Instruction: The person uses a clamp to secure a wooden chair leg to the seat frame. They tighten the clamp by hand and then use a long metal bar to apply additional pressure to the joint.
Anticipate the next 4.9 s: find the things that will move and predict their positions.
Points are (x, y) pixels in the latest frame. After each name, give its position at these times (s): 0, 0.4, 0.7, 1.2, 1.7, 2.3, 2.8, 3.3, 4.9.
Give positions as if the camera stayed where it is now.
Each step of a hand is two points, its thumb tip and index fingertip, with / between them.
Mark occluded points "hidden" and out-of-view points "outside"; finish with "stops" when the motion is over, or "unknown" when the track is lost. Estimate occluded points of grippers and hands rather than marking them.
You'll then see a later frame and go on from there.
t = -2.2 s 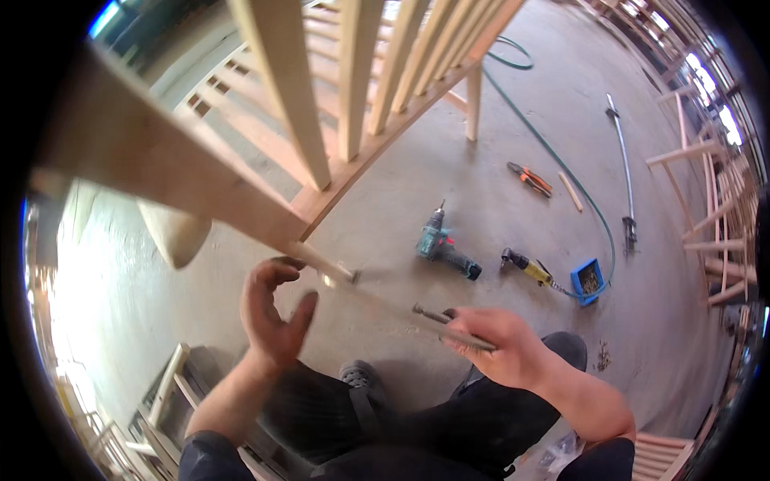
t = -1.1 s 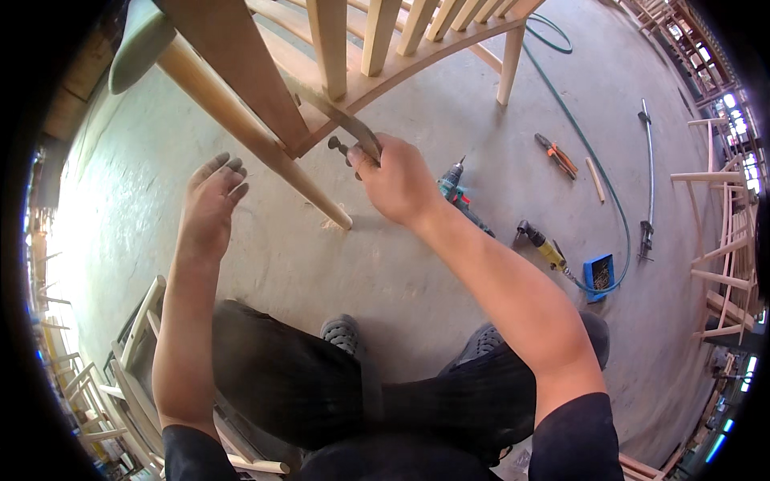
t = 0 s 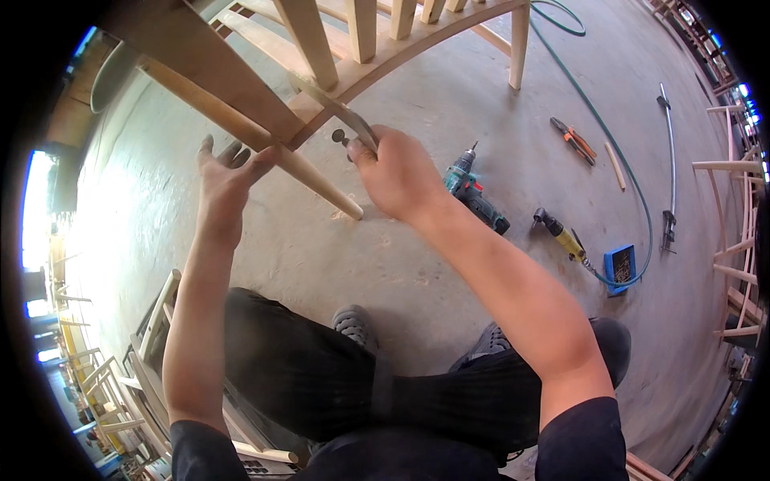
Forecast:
brass-colored metal C-clamp: (345, 115) (328, 99) (334, 101) (374, 113) (378, 91) (371, 82) (369, 85) (373, 82) (403, 92)
left hand: (273, 148)/(221, 140) (282, 178)/(277, 170) (310, 128)/(337, 121) (332, 136)/(352, 110) (351, 127)/(373, 121) (354, 125)/(375, 122) (345, 136)/(371, 121) (348, 128)/(373, 119) (375, 138)/(382, 119)
right hand: (356, 146)/(366, 156) (342, 133)/(358, 147) (340, 131)/(349, 138) (366, 146)/(368, 150) (374, 134)/(386, 130) (360, 120)/(374, 118) (373, 127)/(378, 121) (381, 123)/(388, 118) (402, 137)/(411, 133)

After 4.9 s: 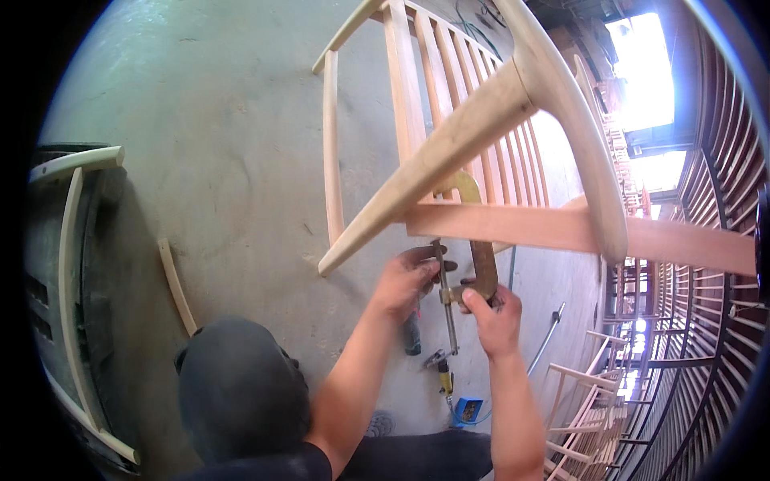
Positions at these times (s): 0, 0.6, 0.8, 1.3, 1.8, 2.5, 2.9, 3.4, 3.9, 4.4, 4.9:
brass-colored metal C-clamp: (484, 265) (477, 296) (474, 246) (478, 254) (483, 279) (476, 259) stops
left hand: (437, 266)/(442, 252) (438, 274)/(444, 269) (436, 280)/(440, 265) (437, 277)/(434, 261) (438, 265)/(445, 261) (442, 260)/(446, 259) (440, 259)/(439, 258) (437, 258)/(432, 260) (435, 262)/(429, 256) (436, 262)/(430, 259) (434, 262)/(432, 263)
right hand: (469, 293)/(466, 289) (471, 306)/(473, 296) (472, 309)/(476, 293) (473, 317)/(480, 295) (469, 302)/(470, 296) (467, 294)/(464, 290) (463, 294)/(461, 291) (460, 296)/(457, 293) stops

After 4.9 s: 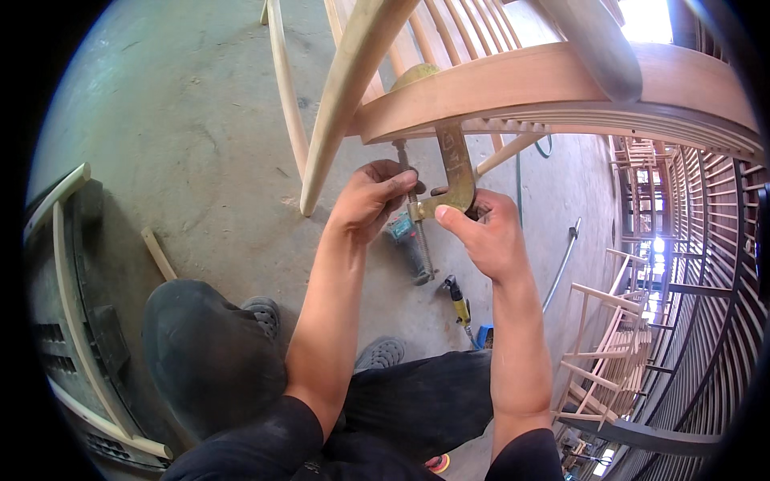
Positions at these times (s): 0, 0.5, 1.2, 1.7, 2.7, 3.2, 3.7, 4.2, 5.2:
brass-colored metal C-clamp: (456, 166) (457, 165) (457, 164) (449, 174) (448, 175) stops
left hand: (412, 173)/(414, 176) (411, 172)/(417, 173) (413, 177)/(415, 174) (419, 204)/(418, 189) (425, 216)/(427, 201) (423, 214)/(427, 200) (423, 214)/(428, 200) (428, 211)/(431, 199) (431, 212)/(433, 198)
right hand: (442, 212)/(441, 204) (444, 212)/(443, 202) (447, 210)/(446, 208) (443, 217)/(443, 210) (411, 287)/(427, 277) (455, 254)/(444, 252) (426, 274)/(455, 254) (439, 270)/(427, 265) (454, 255)/(442, 251)

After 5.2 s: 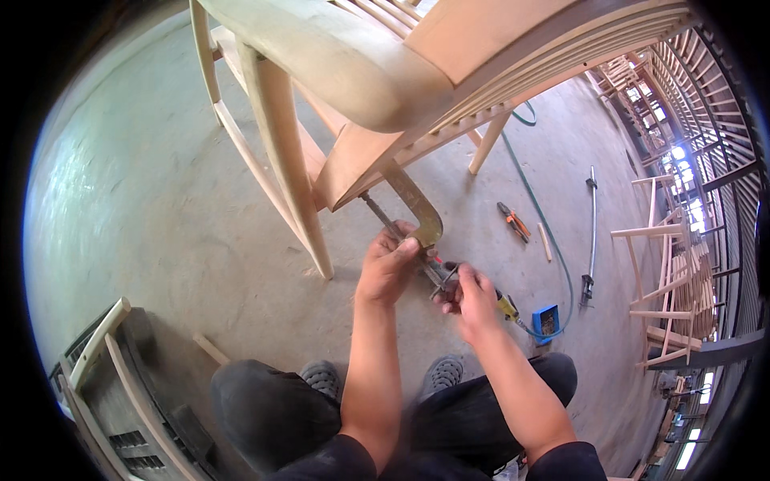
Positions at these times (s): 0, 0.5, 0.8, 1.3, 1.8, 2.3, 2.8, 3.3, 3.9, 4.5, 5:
brass-colored metal C-clamp: (419, 207) (418, 214) (418, 216) (414, 211) (411, 216) (410, 215) (382, 199) (405, 235) (404, 189) (414, 200) (404, 197)
left hand: (414, 244)/(414, 229) (413, 246)/(413, 234) (417, 248)/(415, 234) (410, 247)/(411, 232) (409, 243)/(410, 236) (405, 239)/(408, 230) (384, 220)/(390, 217) (378, 215)/(385, 222) (379, 218)/(383, 220) (385, 219)/(380, 218) (384, 218)/(387, 219)
right hand: (460, 268)/(449, 268) (430, 297)/(448, 275) (445, 274)/(427, 283) (423, 313)/(438, 287) (434, 292)/(436, 293) (424, 296)/(433, 274) (389, 214)/(394, 206) (395, 185)/(402, 195) (401, 196)/(410, 211) (406, 210)/(407, 219) (396, 207)/(403, 218)

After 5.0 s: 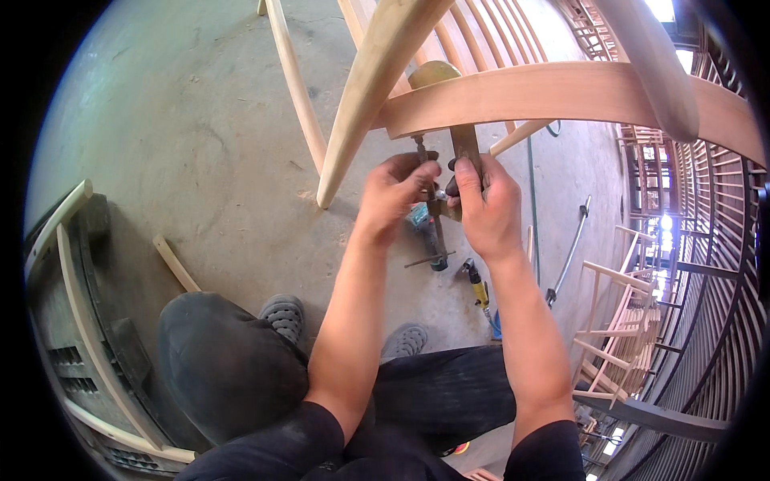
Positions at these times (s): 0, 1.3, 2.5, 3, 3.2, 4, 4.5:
brass-colored metal C-clamp: (466, 154) (496, 180) (430, 219) (424, 191) (426, 198) (409, 184) (391, 187)
left hand: (434, 166)/(430, 167) (447, 181)/(434, 180) (349, 149)/(380, 142) (364, 110)/(383, 119) (376, 104)/(392, 118) (374, 97)/(381, 121) (373, 99)/(376, 117)
right hand: (464, 161)/(459, 174) (479, 197)/(468, 199) (536, 212)/(515, 218) (504, 220)/(496, 212) (496, 247)/(493, 234) (440, 163)/(440, 168) (410, 170)/(418, 168)

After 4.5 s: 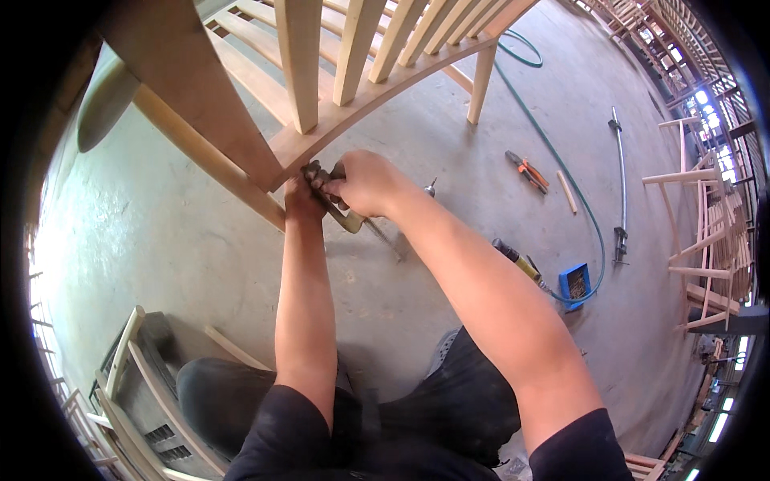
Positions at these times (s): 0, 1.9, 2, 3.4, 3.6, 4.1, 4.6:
brass-colored metal C-clamp: (340, 216) (336, 213) (337, 213) (358, 221) (355, 222) (339, 221) (354, 220)
left hand: (293, 152)/(305, 164) (284, 160)/(297, 172) (284, 160)/(296, 172) (306, 163)/(316, 162) (306, 163)/(316, 163) (300, 161)/(312, 159) (297, 161)/(314, 163)
right hand: (330, 197)/(344, 189) (335, 193)/(343, 185) (338, 192)/(343, 184) (435, 241)/(417, 241) (415, 266)/(437, 236) (407, 275)/(411, 253) (427, 243)/(425, 244)

